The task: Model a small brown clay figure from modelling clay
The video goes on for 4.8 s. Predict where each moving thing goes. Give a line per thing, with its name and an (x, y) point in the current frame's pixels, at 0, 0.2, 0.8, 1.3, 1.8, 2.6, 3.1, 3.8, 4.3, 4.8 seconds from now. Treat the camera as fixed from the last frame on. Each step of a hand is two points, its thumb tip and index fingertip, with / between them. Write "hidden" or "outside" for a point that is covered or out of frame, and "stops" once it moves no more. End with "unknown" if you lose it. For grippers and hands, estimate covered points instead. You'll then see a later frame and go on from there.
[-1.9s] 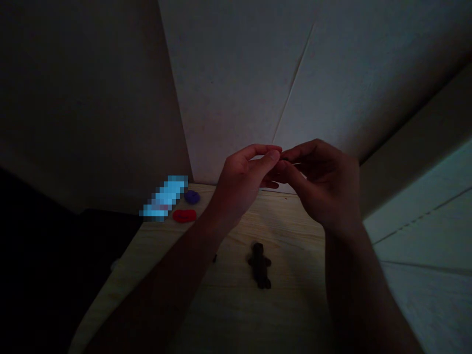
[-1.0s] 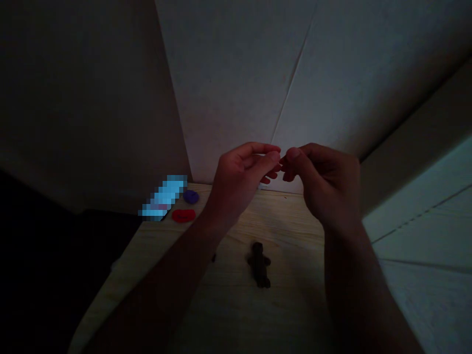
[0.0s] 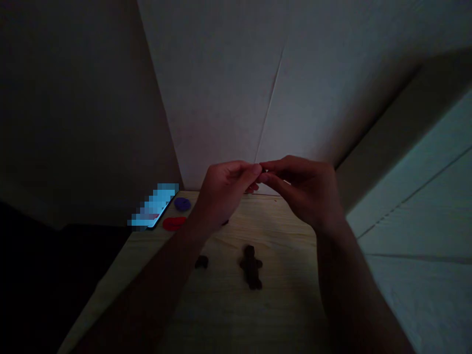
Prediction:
tiny brown clay piece: (263, 170) (259, 196) (261, 224) (255, 234) (248, 245) (248, 245) (250, 245) (250, 243) (249, 244) hidden
left hand: (266, 164)/(267, 179) (254, 186)/(256, 204) (238, 235)/(243, 251) (243, 247)/(244, 261) (245, 246)/(245, 249) (245, 245)/(248, 250) (246, 248)/(249, 244) (246, 247)/(249, 242) (247, 244)/(248, 244) (240, 238)/(247, 246)
right hand: (261, 177)/(259, 169) (260, 201)/(259, 204) (257, 229)/(261, 225) (257, 230)/(259, 244) (248, 251)/(250, 243) (250, 250)/(246, 244) (251, 250)/(250, 242) (251, 249)/(248, 243) (250, 249)/(246, 241) (258, 238)/(256, 242)

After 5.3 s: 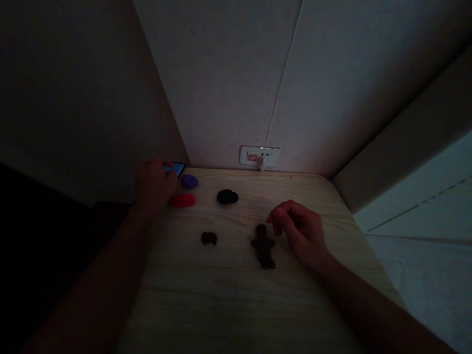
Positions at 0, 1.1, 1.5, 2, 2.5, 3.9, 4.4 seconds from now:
left hand: (174, 169)/(177, 166) (263, 190)/(265, 189) (252, 198)/(255, 197) (262, 210)/(263, 207) stops
right hand: (274, 210)/(271, 222) (274, 203)/(273, 218) (267, 207)/(269, 206) (265, 210)/(268, 204) (270, 203)/(270, 218) (265, 208)/(269, 213) (268, 209)/(271, 215)

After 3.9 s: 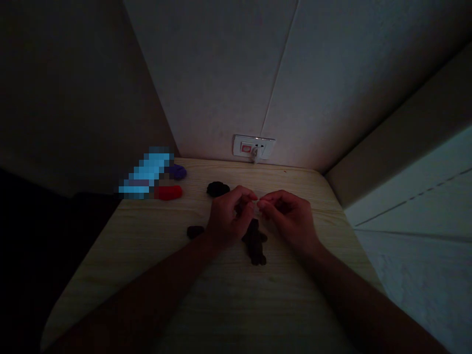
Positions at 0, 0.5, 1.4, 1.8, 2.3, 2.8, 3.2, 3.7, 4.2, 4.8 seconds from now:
tiny brown clay piece: (260, 202) (260, 202) (260, 202) (260, 199) (260, 200) (259, 201) (258, 203) (252, 194) stops
left hand: (253, 205)/(255, 203) (254, 204)/(256, 203) (253, 204)/(256, 203) (252, 204)/(256, 202) (252, 204)/(255, 202) (252, 203)/(255, 201) (256, 202)/(257, 203) (253, 193)/(251, 196) (249, 193)/(247, 190) (254, 194)/(251, 191)
right hand: (258, 202)/(261, 208) (261, 202)/(264, 210) (260, 202)/(263, 207) (258, 203)/(261, 199) (262, 198)/(263, 206) (255, 207)/(257, 198) (256, 207)/(258, 203) (259, 205)/(259, 193) (260, 231)/(252, 226) (255, 243)/(254, 226)

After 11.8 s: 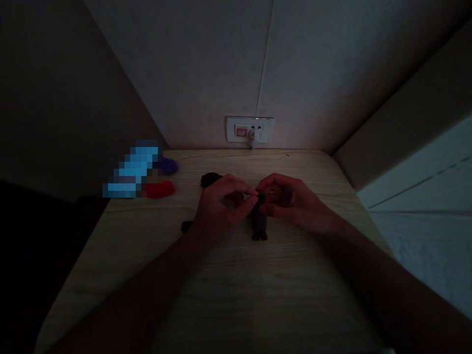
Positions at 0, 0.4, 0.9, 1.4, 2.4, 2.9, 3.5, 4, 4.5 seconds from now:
left hand: (256, 198)/(257, 197) (255, 198)/(257, 196) (255, 203)/(255, 193) (257, 198)/(260, 194) (258, 197)/(259, 191) (254, 193)/(252, 190) (257, 194)/(254, 194) (257, 197)/(256, 202) (257, 198)/(252, 207)
right hand: (259, 214)/(260, 195) (259, 216)/(261, 196) (259, 215)/(261, 194) (260, 213)/(262, 193) (263, 207)/(263, 190) (261, 206)/(259, 195) (264, 195)/(260, 189) (260, 201)/(256, 201) (258, 208)/(257, 205)

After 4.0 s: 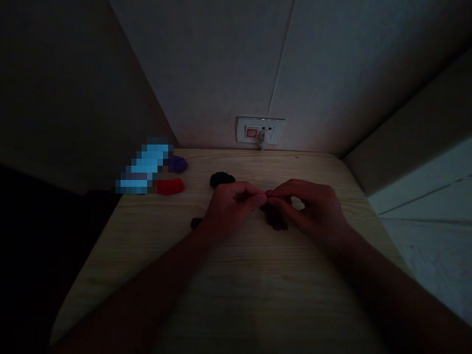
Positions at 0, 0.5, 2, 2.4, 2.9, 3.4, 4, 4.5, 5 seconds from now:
tiny brown clay piece: (266, 198) (266, 203) hidden hidden hidden (270, 194) (272, 191) stops
left hand: (266, 198)/(266, 203) (267, 199)/(262, 208) (230, 154)/(234, 165) (223, 173)/(224, 176) (223, 177)/(220, 170) (220, 174)/(222, 169) (216, 161)/(222, 163) (214, 162)/(220, 164) (213, 163)/(219, 165)
right hand: (271, 202)/(266, 201) (268, 209)/(267, 206) (291, 188)/(292, 193) (287, 191)/(287, 194) (286, 191)/(286, 195) (274, 195)/(275, 194) (272, 195)/(272, 191) (274, 193)/(273, 198) (272, 194)/(279, 189)

